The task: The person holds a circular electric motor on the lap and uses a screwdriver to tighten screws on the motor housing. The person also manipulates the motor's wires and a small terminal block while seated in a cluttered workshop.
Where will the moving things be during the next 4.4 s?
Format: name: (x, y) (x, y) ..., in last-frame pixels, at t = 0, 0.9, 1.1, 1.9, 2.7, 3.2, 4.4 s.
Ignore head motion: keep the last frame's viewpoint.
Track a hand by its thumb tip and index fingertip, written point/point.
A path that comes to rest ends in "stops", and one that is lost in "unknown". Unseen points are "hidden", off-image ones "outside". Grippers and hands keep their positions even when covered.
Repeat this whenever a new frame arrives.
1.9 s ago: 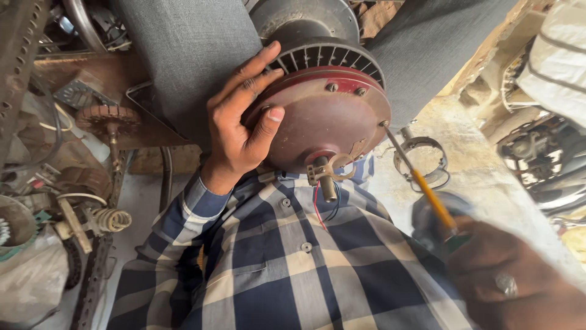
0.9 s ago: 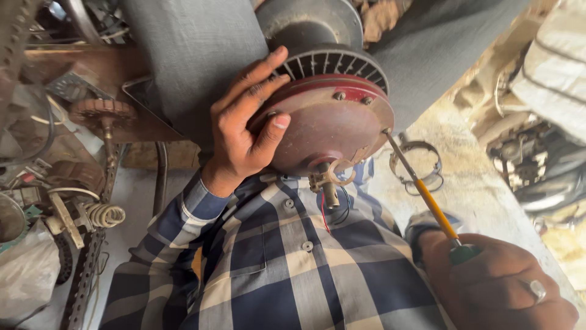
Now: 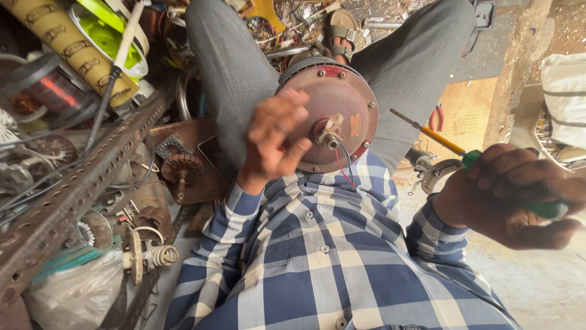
round maroon fan motor with wires: (325, 117) (346, 123) (345, 118) (346, 131) (335, 121) (340, 129) (335, 134)
yellow screwdriver with green handle: (451, 146) (459, 168) (461, 165) (506, 85) hidden hidden hidden
left hand: (309, 138)/(304, 107) (329, 153)/(334, 105) (329, 177)/(337, 159) (307, 185)/(312, 164) (313, 159)/(310, 136) (315, 164)/(318, 136) (298, 111)/(293, 81)
right hand: (580, 232)/(535, 190) (550, 207)/(521, 189) (553, 202)/(522, 184) (472, 66)/(488, 66) outside outside (354, 149)/(357, 121)

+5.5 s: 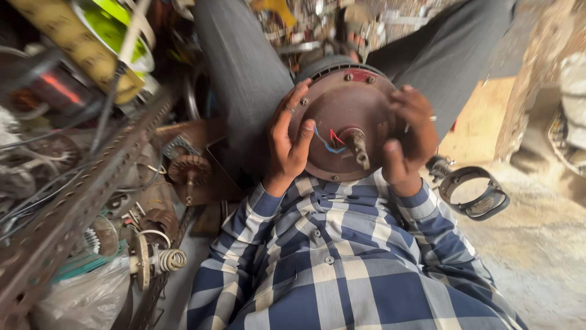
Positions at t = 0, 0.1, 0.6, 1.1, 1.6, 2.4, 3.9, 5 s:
round maroon fan motor with wires: (346, 124) (346, 124) (359, 116) (362, 128) (365, 127) (365, 122) (326, 128) (316, 132)
left hand: (311, 120)/(303, 85) (308, 125)/(298, 90) (292, 153)/(298, 110) (310, 171)/(316, 145) (311, 173)/(317, 143) (311, 168)/(314, 137) (307, 173)/(325, 149) (321, 159)/(325, 152)
right hand: (391, 142)/(396, 104) (407, 129)/(406, 95) (444, 152)/(464, 83) (427, 133)/(395, 102) (416, 147)/(401, 99) (423, 134)/(401, 98) (346, 178)/(352, 167) (341, 181)/(354, 171)

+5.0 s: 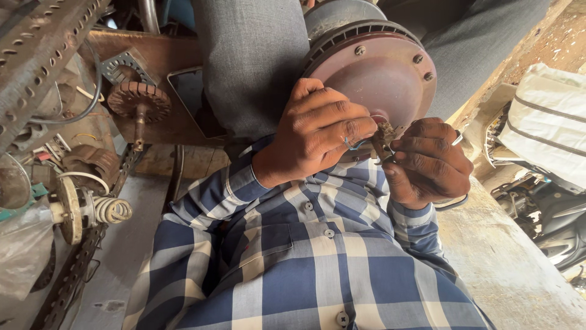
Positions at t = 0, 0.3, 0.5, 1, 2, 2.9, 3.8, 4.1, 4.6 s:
round maroon fan motor with wires: (368, 96) (366, 96) (366, 96) (365, 93) (369, 95) (376, 87) (394, 96) (394, 94) (392, 87)
left hand: (366, 132)/(378, 126) (373, 135)/(376, 122) (373, 133)/(378, 121) (370, 131)/(376, 127) (375, 138)/(378, 131) (420, 141)/(414, 134) (431, 138)/(424, 129) (428, 135)/(426, 125) (427, 136)/(429, 125)
right hand: (384, 164)/(400, 154) (384, 163)/(399, 154) (385, 163)/(401, 156) (387, 162)/(404, 155) (395, 157)/(408, 142) (414, 124)/(424, 125) (429, 131)/(433, 136) (429, 130)/(435, 134) (417, 137)/(422, 128)

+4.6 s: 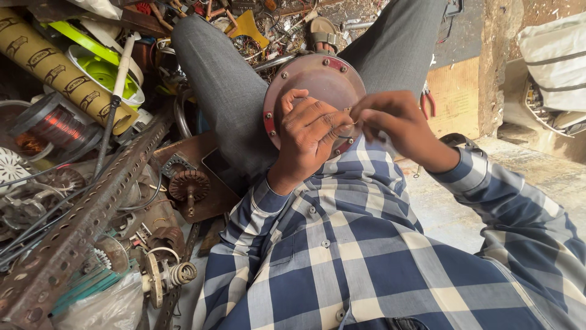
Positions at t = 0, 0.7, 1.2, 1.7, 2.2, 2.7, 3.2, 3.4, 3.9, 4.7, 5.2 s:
round maroon fan motor with wires: (315, 105) (320, 103) (326, 106) (326, 107) (325, 106) (324, 102) (304, 98) (297, 98) stops
left hand: (352, 125)/(350, 118) (347, 121)/(350, 117) (351, 124)/(348, 117) (350, 125)/(346, 118) (348, 125)/(344, 119) (311, 114)/(311, 111) (304, 126)/(305, 116) (307, 122)/(311, 111) (316, 118)/(320, 111) (322, 122)/(324, 115) (321, 125)/(330, 114)
right hand: (360, 133)/(362, 125) (357, 132)/(354, 131) (355, 122)/(361, 114) (365, 126)/(363, 126) (352, 122)/(354, 127) (376, 99)/(375, 102) (360, 112)/(363, 110) (340, 119)/(349, 114) (325, 119)/(337, 114) (332, 121)/(348, 118) (332, 123)/(347, 119)

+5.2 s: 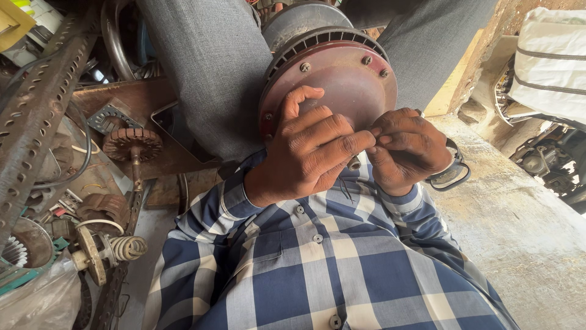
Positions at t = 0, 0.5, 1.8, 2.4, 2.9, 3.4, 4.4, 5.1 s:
round maroon fan motor with wires: (329, 101) (331, 101) (338, 105) (346, 110) (357, 126) (364, 137) (371, 128) (369, 124)
left hand: (358, 149)/(373, 139) (365, 147)/(370, 139) (356, 146)/(360, 137) (356, 146)/(360, 137) (325, 163)/(317, 143) (373, 162)/(369, 155) (396, 167)/(394, 157) (392, 166)/(399, 155)
right hand: (367, 141)/(387, 140) (366, 143)/(381, 140) (363, 139)/(378, 131) (399, 143)/(391, 130) (428, 143)/(430, 140) (376, 173)/(389, 161) (396, 156)/(401, 147) (384, 148)/(401, 142)

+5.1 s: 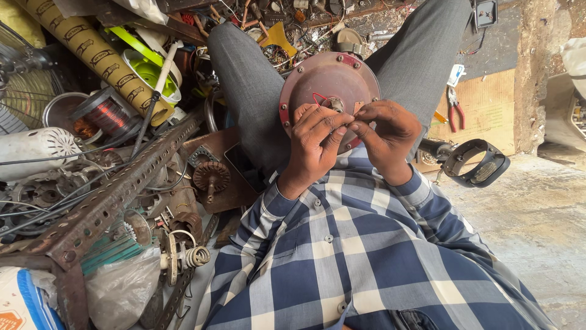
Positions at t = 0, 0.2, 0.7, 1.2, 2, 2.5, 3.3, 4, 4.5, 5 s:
round maroon fan motor with wires: (330, 103) (329, 104) (326, 100) (332, 94) (331, 98) (330, 97) (329, 106) (327, 110) (332, 99) (323, 75)
left hand: (346, 124)/(351, 116) (345, 125)/(349, 117) (337, 121)/(337, 109) (341, 119)/(349, 104) (329, 109)/(326, 104) (258, 100)/(257, 97) (323, 106)/(319, 104) (320, 106)/(318, 109) (321, 111)/(321, 113) (321, 98)/(323, 93)
right hand: (351, 124)/(362, 116) (350, 123)/(361, 117) (356, 121)/(365, 112) (350, 126)/(359, 109) (365, 115)/(374, 107) (384, 102)/(390, 88) (330, 111)/(332, 100) (331, 107)/(336, 102) unknown

